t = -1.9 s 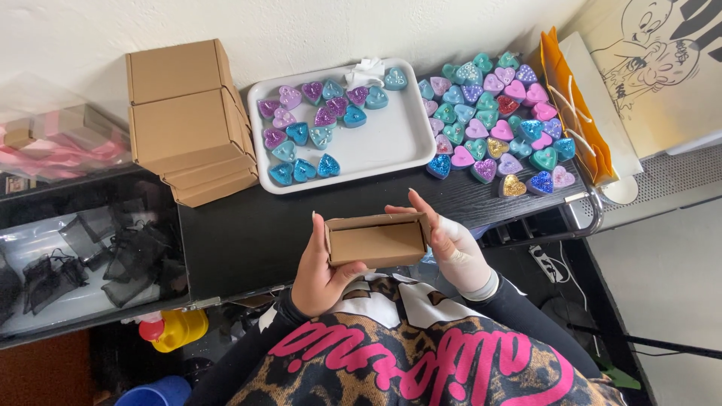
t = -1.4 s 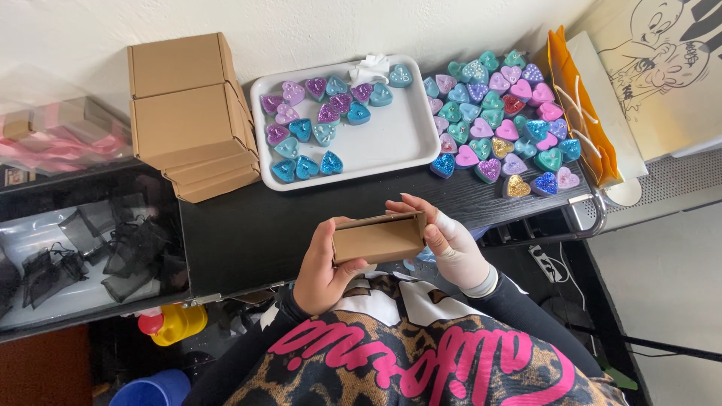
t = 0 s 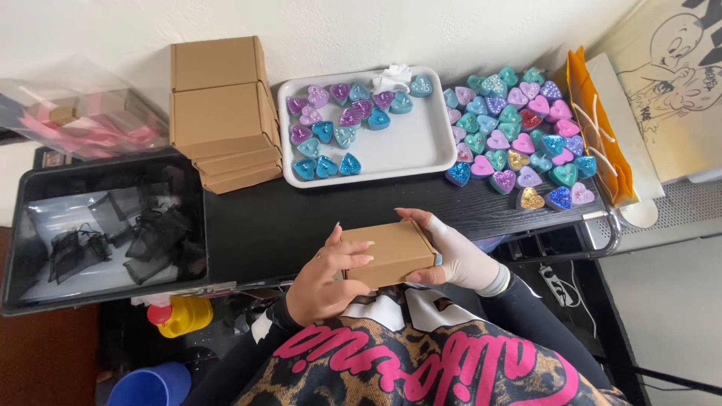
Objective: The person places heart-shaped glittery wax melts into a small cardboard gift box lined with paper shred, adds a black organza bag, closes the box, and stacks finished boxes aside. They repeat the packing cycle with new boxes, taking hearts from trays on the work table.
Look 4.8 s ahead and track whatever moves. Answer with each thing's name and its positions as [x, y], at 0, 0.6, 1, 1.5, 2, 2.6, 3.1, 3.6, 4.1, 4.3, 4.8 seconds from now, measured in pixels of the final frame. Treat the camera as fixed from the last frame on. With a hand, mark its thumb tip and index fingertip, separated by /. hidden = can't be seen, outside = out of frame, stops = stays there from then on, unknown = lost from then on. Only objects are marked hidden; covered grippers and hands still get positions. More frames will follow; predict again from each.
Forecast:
small brown cardboard box: [387, 253] [332, 229] [231, 71] [226, 50] [223, 39] stops
small brown cardboard box: hidden hidden hidden hidden hidden hidden hidden [344, 271] [428, 291] [511, 330] [510, 243]
left hand: [367, 289]/[364, 291] [337, 274]/[329, 207] [250, 121]/[236, 33] [245, 90]/[250, 49] [371, 303]/[381, 296] [327, 250]/[330, 254] [340, 270]/[333, 251] [333, 282]/[336, 280] [393, 296]/[399, 302] [429, 291]/[441, 314] [431, 292]/[442, 244]
right hand: [409, 282]/[397, 211] [377, 305]/[383, 205] [386, 272]/[378, 217] [386, 260]/[378, 229] [394, 241]/[389, 216] [394, 240]/[386, 220] [393, 238]/[384, 223] [398, 240]/[390, 226] [472, 322]/[475, 315] [541, 345]/[565, 345] [483, 300]/[509, 305]

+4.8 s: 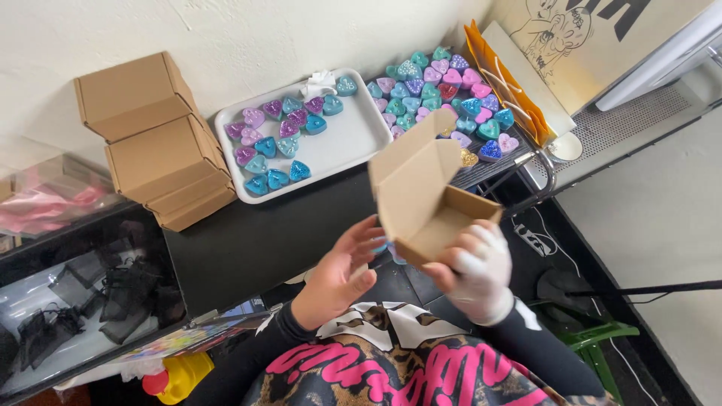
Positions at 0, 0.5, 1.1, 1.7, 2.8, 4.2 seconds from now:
small brown cardboard box: [434, 209] [308, 214] [300, 180] stops
left hand: [372, 273]/[379, 227] [277, 216]/[272, 209] [256, 261]/[234, 256] [312, 288]/[315, 284] [366, 263]/[370, 260] [372, 255]/[377, 259]
right hand: [422, 267]/[445, 264] [343, 268]/[341, 251] [404, 234]/[407, 229] [399, 225]/[401, 226] [391, 226]/[398, 218] [415, 222]/[422, 202]

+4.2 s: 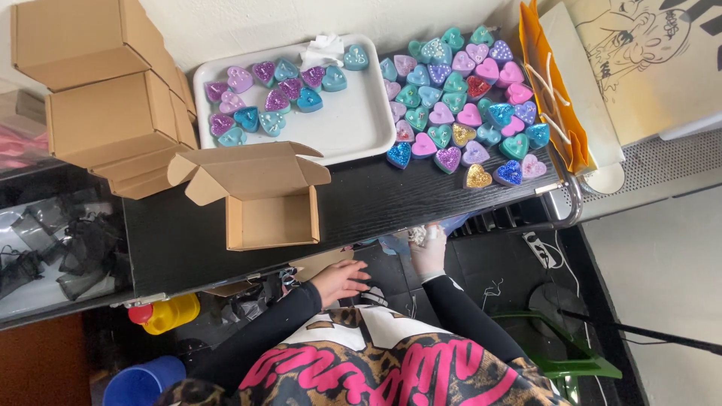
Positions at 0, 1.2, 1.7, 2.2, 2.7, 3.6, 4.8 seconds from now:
bunch of white paper shred: [419, 235] [422, 251] [427, 257] [436, 262] [432, 284] [419, 291] [365, 270]
left hand: [359, 263]/[365, 266] [387, 242]/[404, 251] [403, 218]/[420, 229] [404, 218]/[421, 230] [403, 221]/[408, 225] [422, 268]/[441, 270] [368, 272]/[374, 280]
right hand: [414, 237]/[427, 218] [416, 250]/[419, 242] [430, 241]/[418, 235] [442, 245]/[426, 246] [441, 260]/[432, 272] [412, 292]/[418, 272] [401, 290]/[403, 281]

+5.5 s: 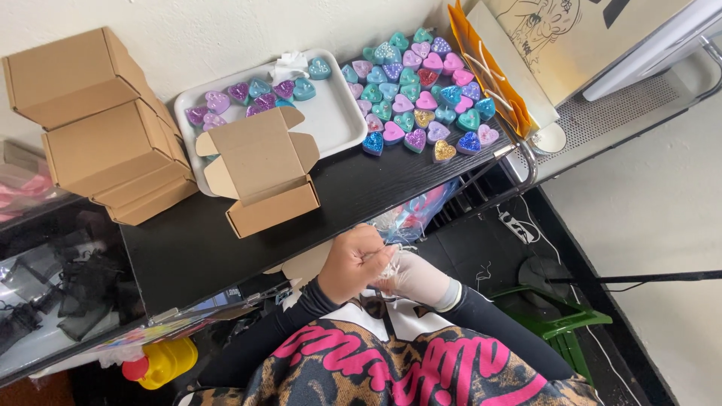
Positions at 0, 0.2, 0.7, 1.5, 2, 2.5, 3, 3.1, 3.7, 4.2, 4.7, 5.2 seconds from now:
small brown cardboard box: [265, 183] [265, 183] [265, 183] [265, 183] [265, 183] [265, 183] [265, 183] [265, 183] [265, 183] [283, 191] [284, 196] [307, 190]
bunch of white paper shred: [387, 268] [378, 244] [377, 256] hidden hidden hidden [363, 271] [364, 275] [399, 207] [311, 203] [295, 220] [307, 214]
left hand: [392, 248]/[375, 259] [382, 243]/[378, 238] [365, 222]/[400, 210] [367, 239]/[383, 223] [348, 209]/[399, 192] [351, 208]/[394, 186] [334, 213]/[377, 189] [328, 215]/[374, 186] [265, 230]/[264, 205] [272, 246]/[281, 238] [295, 235]/[276, 209] [293, 224]/[290, 200]
right hand: [373, 284]/[368, 278] [377, 271]/[377, 262] [379, 261]/[372, 225] [368, 286]/[356, 245] [357, 311]/[340, 267] [363, 310]/[351, 253] [366, 279]/[354, 236] [355, 301]/[347, 254] [395, 203]/[397, 191] [317, 215]/[313, 180] [297, 237]/[292, 205] [335, 208]/[324, 197]

